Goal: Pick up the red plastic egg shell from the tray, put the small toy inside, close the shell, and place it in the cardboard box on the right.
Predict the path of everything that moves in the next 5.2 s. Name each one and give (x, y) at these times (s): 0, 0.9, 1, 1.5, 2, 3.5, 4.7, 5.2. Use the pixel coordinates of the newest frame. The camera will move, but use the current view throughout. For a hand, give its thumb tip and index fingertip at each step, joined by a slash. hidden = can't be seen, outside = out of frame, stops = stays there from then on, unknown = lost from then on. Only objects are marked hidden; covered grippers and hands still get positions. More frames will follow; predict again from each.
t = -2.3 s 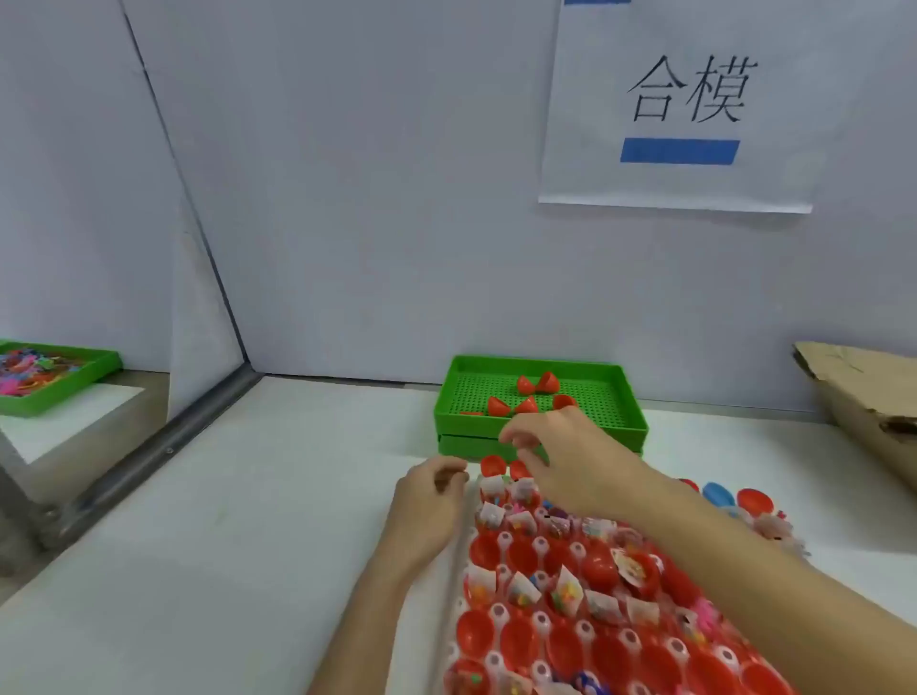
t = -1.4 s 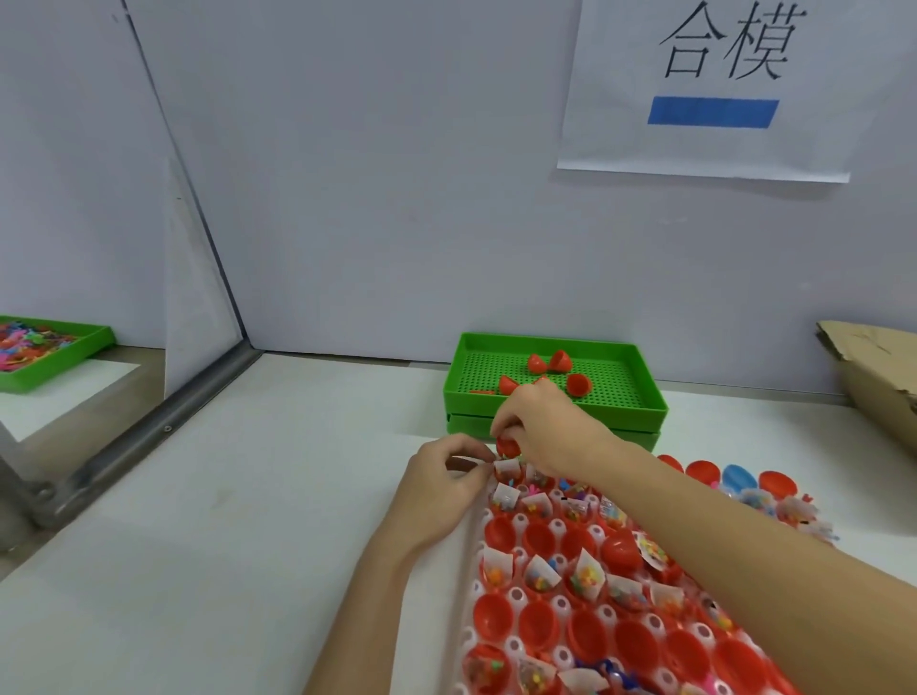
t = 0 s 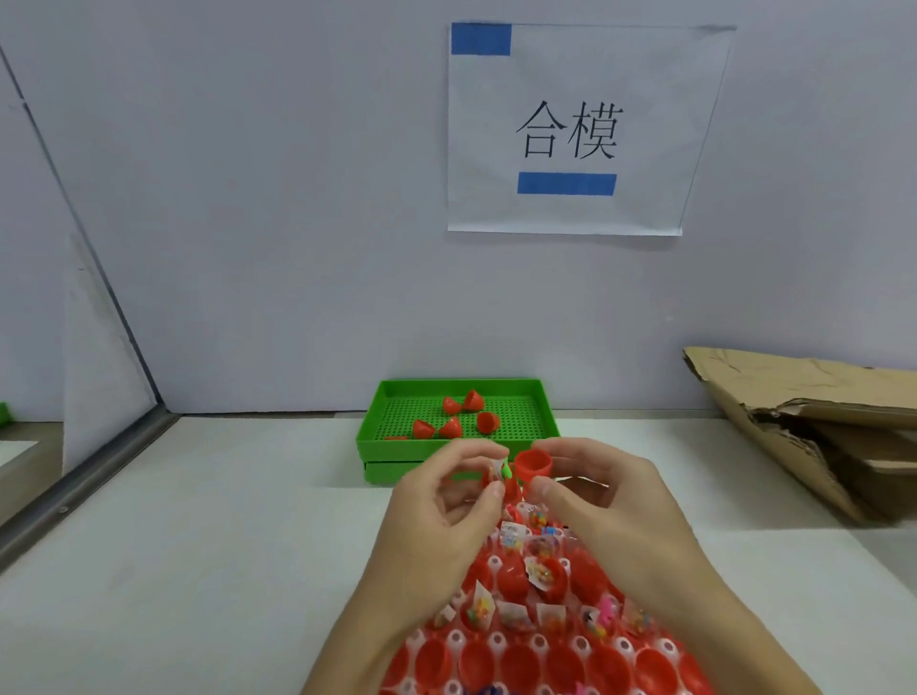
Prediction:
red plastic egg shell: (521, 470) (536, 425) (541, 425) (561, 434) (566, 439) (566, 435) (552, 440) (547, 439)
small toy packet with green piece: (500, 471) (515, 424) (520, 424) (534, 434) (539, 435) (555, 438) (550, 440) (547, 437)
left hand: (506, 485)/(519, 456) (542, 449)/(524, 402) (546, 450)/(528, 399) (549, 453)/(554, 427) (553, 444)/(555, 424) (557, 456)/(562, 421) (563, 464)/(554, 374) (566, 462)/(559, 420)
right hand: (529, 482)/(525, 452) (552, 449)/(550, 416) (555, 448)/(557, 411) (561, 452)/(552, 423) (559, 449)/(546, 426) (573, 460)/(576, 401) (573, 457)/(562, 411) (572, 456)/(559, 411)

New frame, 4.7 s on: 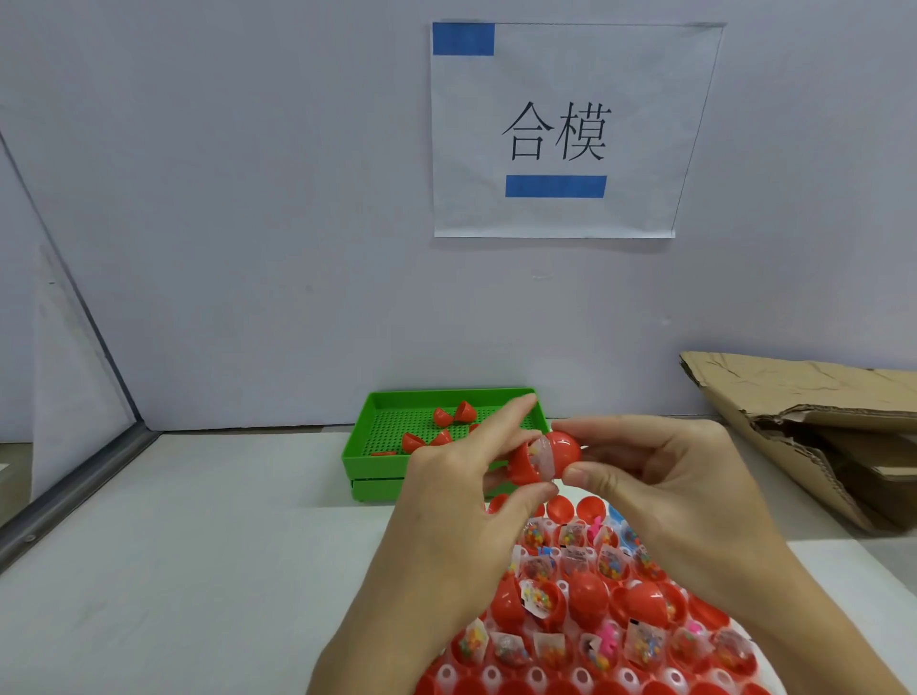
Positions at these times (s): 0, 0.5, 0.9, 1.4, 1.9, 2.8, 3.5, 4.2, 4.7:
red plastic egg shell: (545, 457) (538, 457) (536, 461) (533, 463) (531, 456) (529, 450) (536, 447) (534, 478) (533, 470)
left hand: (557, 483)/(545, 386) (560, 482)/(551, 436) (554, 482)/(534, 419) (561, 493)/(550, 441) (541, 487)/(527, 394) (546, 479)/(529, 395) (553, 486)/(553, 416) (523, 482)/(545, 443) (543, 493)/(547, 436)
right hand: (567, 477)/(554, 426) (566, 476)/(550, 427) (560, 478)/(545, 427) (556, 482)/(541, 433) (555, 482)/(543, 427) (551, 473)/(540, 419) (559, 474)/(548, 419) (540, 484)/(523, 460) (547, 485)/(533, 447)

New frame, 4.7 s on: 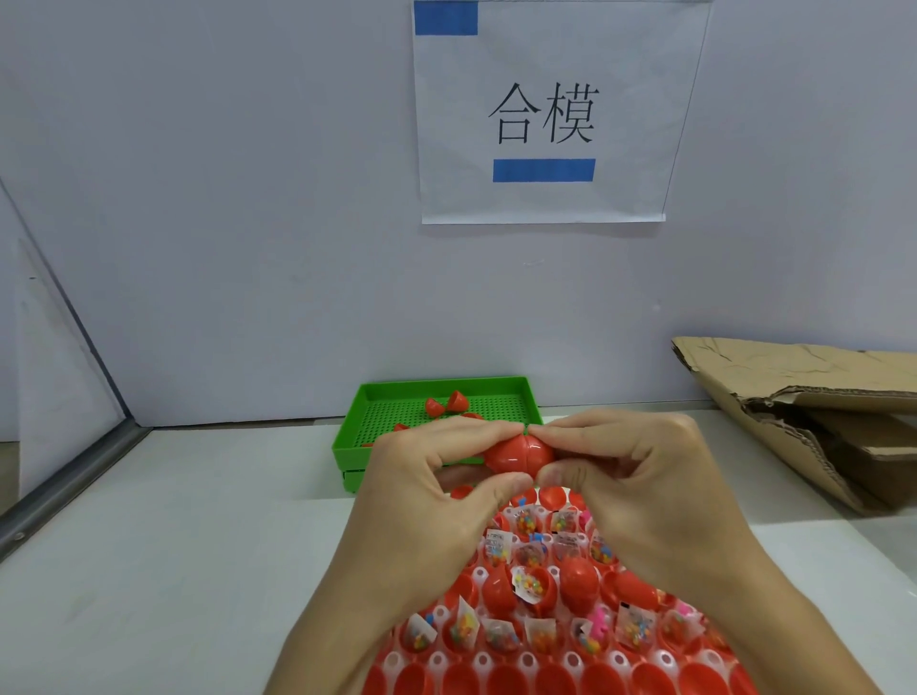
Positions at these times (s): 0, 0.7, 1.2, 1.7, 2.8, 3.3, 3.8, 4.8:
red plastic egg shell: (520, 456) (521, 460) (528, 432) (523, 431) (523, 440) (522, 439) (520, 436) (522, 460)
left hand: (529, 478)/(533, 421) (521, 469)/(538, 424) (550, 438)/(555, 402) (546, 457)/(545, 395) (548, 477)/(540, 420) (544, 471)/(542, 410) (541, 474)/(542, 407) (534, 486)/(544, 431)
right hand: (535, 470)/(519, 432) (535, 466)/(518, 443) (553, 439)/(530, 402) (545, 438)/(523, 402) (540, 454)/(527, 417) (537, 459)/(531, 421) (542, 449)/(530, 415) (531, 471)/(520, 443)

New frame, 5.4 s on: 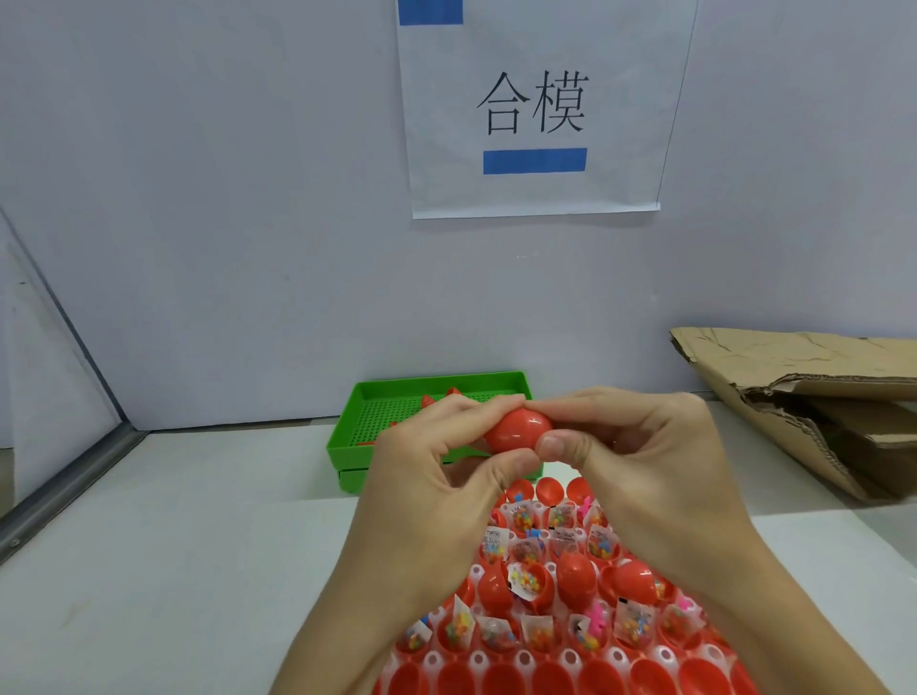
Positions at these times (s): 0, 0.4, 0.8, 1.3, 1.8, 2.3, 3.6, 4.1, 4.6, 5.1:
red plastic egg shell: (517, 431) (509, 427) (505, 437) (517, 403) (518, 381) (504, 376) (492, 380) (503, 390) (503, 389) (505, 415)
left hand: (541, 456)/(545, 396) (533, 465)/(533, 396) (529, 467)/(532, 398) (542, 465)/(529, 393) (567, 447)/(529, 382) (547, 459)/(529, 367) (539, 455)/(524, 359) (543, 445)/(525, 373) (533, 434)/(531, 372) (545, 467)/(539, 409)
right hand: (538, 441)/(523, 404) (525, 439)/(524, 401) (515, 450)/(512, 406) (541, 448)/(542, 383) (535, 425)/(542, 375) (535, 427)/(526, 360) (533, 429)/(525, 375) (529, 415)/(522, 378) (526, 431)/(518, 382) (527, 434)/(513, 400)

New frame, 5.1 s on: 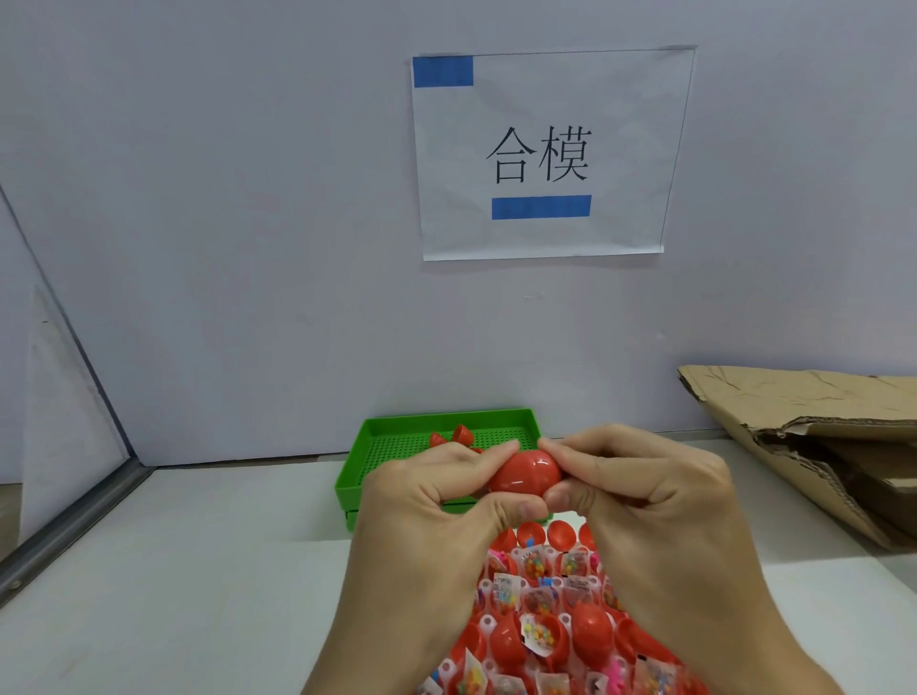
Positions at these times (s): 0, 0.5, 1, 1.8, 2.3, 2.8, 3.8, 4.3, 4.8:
red plastic egg shell: (524, 474) (506, 454) (511, 445) (825, 351) outside hidden hidden hidden hidden
left hand: (561, 521)/(554, 460) (540, 479)/(519, 409) (574, 464)/(535, 434) (565, 511)/(514, 403) (446, 519)/(454, 523) (401, 531)/(402, 524) (397, 533)/(413, 533) (396, 542)/(411, 529) (403, 542)/(413, 518)
right hand: (541, 482)/(526, 448) (538, 471)/(514, 433) (553, 453)/(524, 427) (808, 330)/(785, 352) (649, 536)/(619, 544) (567, 523)/(544, 541) (446, 549)/(406, 537) (459, 521)/(414, 536) (454, 513)/(421, 520)

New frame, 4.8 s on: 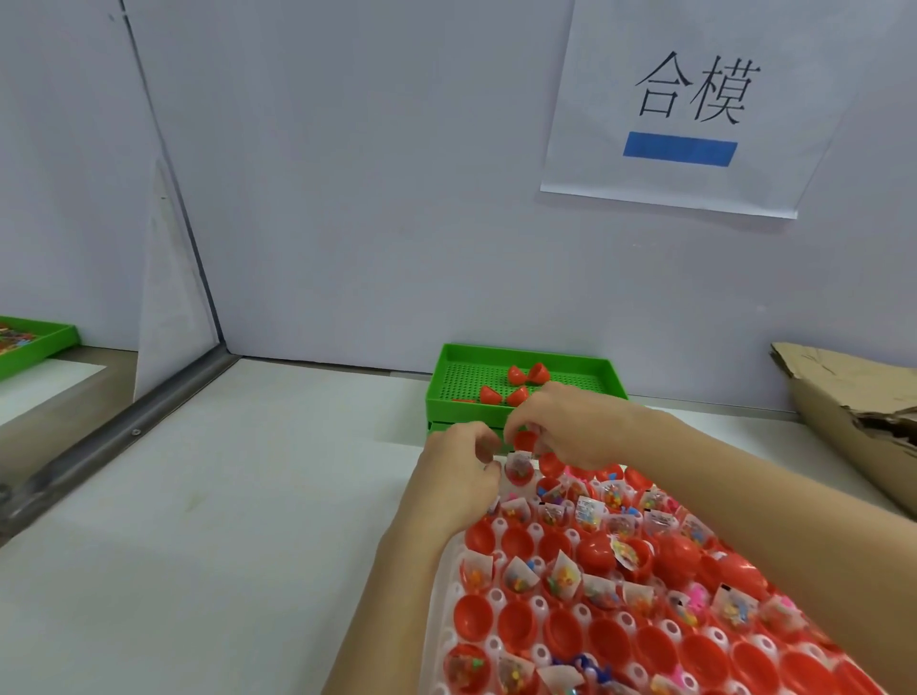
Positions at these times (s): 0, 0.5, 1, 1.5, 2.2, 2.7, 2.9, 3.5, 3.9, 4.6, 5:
red plastic egg shell: (523, 451) (557, 415) (621, 383) (663, 397) (669, 405) (677, 394) (667, 401) (677, 383) (675, 402) (664, 378) (661, 378)
small toy packet with yellow piece: (519, 467) (553, 402) (603, 370) (639, 390) (649, 401) (648, 388) (652, 391) (651, 362) (644, 372) (630, 377) (637, 380)
left hand: (495, 455)/(504, 436) (574, 426)/(561, 398) (644, 399)/(623, 364) (662, 427)/(646, 376) (683, 424)/(677, 375) (678, 421)/(665, 370) (692, 421)/(653, 379) (662, 376)/(654, 368) (652, 374)/(645, 372) (634, 390)/(660, 375) (659, 394)/(669, 368)
right hand: (539, 439)/(506, 440) (575, 410)/(549, 396) (630, 386)/(615, 365) (695, 411)/(664, 372) (657, 421)/(638, 388) (686, 402)/(678, 389) (668, 407)/(672, 406) (721, 365)/(654, 366) (724, 366)/(656, 377) (698, 390)/(705, 334) (662, 401)/(705, 338)

